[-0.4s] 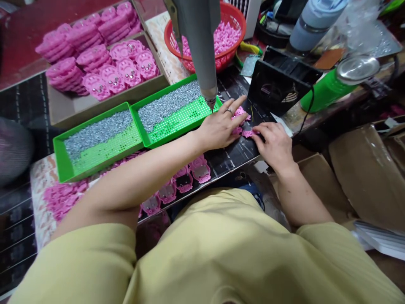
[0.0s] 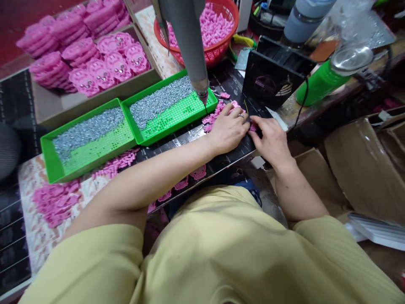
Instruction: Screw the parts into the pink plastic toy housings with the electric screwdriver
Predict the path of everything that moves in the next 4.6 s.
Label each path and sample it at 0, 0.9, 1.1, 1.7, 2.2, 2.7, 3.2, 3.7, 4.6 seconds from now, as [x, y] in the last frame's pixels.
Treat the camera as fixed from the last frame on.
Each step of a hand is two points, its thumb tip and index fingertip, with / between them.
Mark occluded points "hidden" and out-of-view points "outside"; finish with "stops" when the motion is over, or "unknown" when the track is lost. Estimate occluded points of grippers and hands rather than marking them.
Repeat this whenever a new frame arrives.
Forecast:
small pink plastic part: [252, 127] [206, 143] [186, 151] [187, 153] [188, 154] [190, 151] [188, 152] hidden hidden
small pink plastic part: hidden [173, 165] [173, 165] [171, 163] [170, 162] [168, 165] [166, 168] [163, 172] [173, 165]
left hand: [246, 127]/[246, 128] [174, 168]/[179, 162] [188, 177]/[193, 175] [183, 175]/[189, 173] [168, 165]/[177, 157] [178, 169]/[188, 165] [189, 172]/[197, 169] [161, 171]/[167, 165] [148, 193]/[157, 184]
right hand: [250, 132]/[249, 118] [213, 147]/[210, 143] [188, 153]/[189, 152] [189, 158]/[191, 153] [190, 156]/[191, 151] [192, 151]/[193, 151] [192, 156]/[193, 151] [171, 177]/[167, 174] [179, 168]/[175, 164]

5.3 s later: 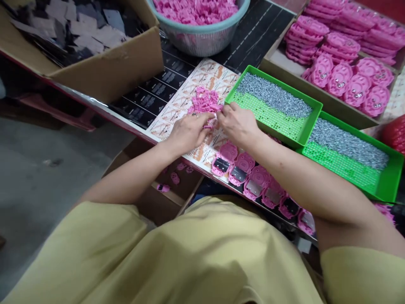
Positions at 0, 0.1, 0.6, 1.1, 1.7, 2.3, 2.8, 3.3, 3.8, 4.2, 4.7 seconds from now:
small pink plastic part: hidden hidden [269, 142] [297, 164] [280, 171] [280, 172] hidden hidden hidden hidden hidden
small pink plastic part: hidden hidden hidden hidden [270, 170] [269, 164] [274, 173] [263, 165] [261, 165] hidden hidden
left hand: [207, 129]/[211, 120] [205, 129]/[211, 121] [255, 151]/[257, 148] [297, 170]/[286, 175] [270, 174]/[278, 168] [277, 172]/[275, 165] [282, 181]/[284, 159] [249, 184]/[254, 185] [249, 190]/[255, 190] [250, 194]/[257, 190] [250, 195]/[257, 188]
right hand: [222, 117]/[217, 121] [219, 115]/[214, 118] [268, 147]/[266, 137] [301, 174]/[297, 168] [282, 179]/[281, 174] [282, 179]/[283, 174] [278, 186]/[278, 170] [268, 171]/[266, 168] [266, 171]/[265, 169] [279, 157]/[280, 158] [280, 157]/[275, 157]

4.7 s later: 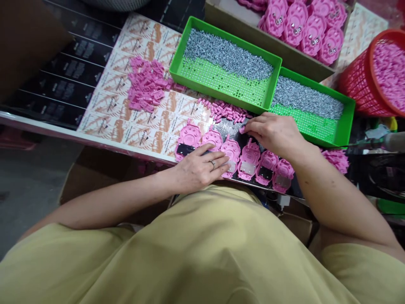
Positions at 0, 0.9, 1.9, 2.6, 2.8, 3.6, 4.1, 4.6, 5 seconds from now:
small pink plastic part: [242, 130] [229, 143] hidden hidden hidden hidden hidden hidden hidden
small pink plastic part: hidden hidden [181, 108] [217, 137] [216, 137] [211, 133] [211, 134] [211, 133] [210, 136]
left hand: [224, 175]/[229, 166] [225, 172]/[230, 166] [179, 107]/[174, 106] [213, 137]/[212, 139] [210, 139]/[211, 136] [210, 166]/[211, 156] stops
right hand: [247, 129]/[244, 130] [236, 153]/[231, 143] [241, 146]/[241, 138] [236, 152]/[233, 145] [226, 146]/[222, 140] [217, 139]/[213, 133] [216, 139]/[213, 135] [217, 138]/[214, 134] [211, 143]/[214, 135]

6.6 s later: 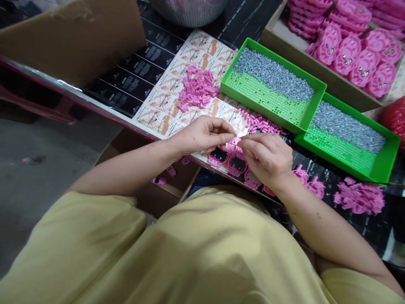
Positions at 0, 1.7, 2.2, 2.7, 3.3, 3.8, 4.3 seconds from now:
left hand: [239, 137]/[235, 138] [217, 164]/[224, 157] [218, 165]/[224, 157] [219, 155]/[223, 142] [264, 75]/[264, 63] [271, 70]/[266, 76] [263, 77]/[264, 79]
right hand: [243, 146]/[238, 144] [251, 138]/[248, 133] unknown

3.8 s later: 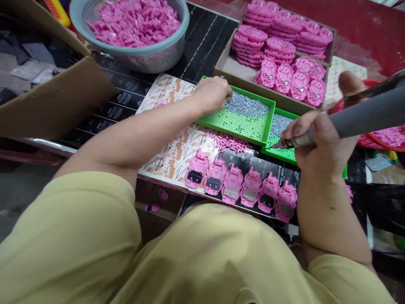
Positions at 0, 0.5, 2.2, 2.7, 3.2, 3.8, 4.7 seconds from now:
grey electric screwdriver: [364, 118] hidden [259, 151] [238, 132] [232, 157] [222, 187] [219, 197]
left hand: [229, 98]/[227, 102] [224, 104]/[226, 105] [191, 161]/[192, 161] [202, 164]/[204, 165] [204, 165]/[202, 165] [208, 174]/[203, 171] [207, 176]/[202, 173]

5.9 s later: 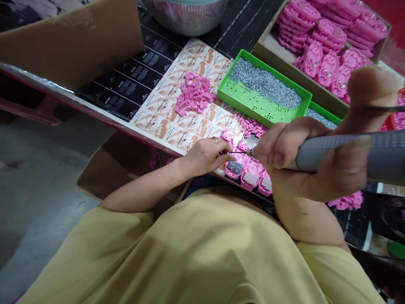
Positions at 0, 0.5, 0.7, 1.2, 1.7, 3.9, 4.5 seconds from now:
grey electric screwdriver: hidden [348, 138] [332, 133] [305, 151] [308, 148] [336, 118] [402, 171]
left hand: [237, 158]/[228, 155] [222, 139]/[222, 140] [216, 141]/[218, 141] [208, 144]/[211, 143] [206, 145]/[210, 144] [232, 152]/[227, 152] [246, 156]/[242, 154]

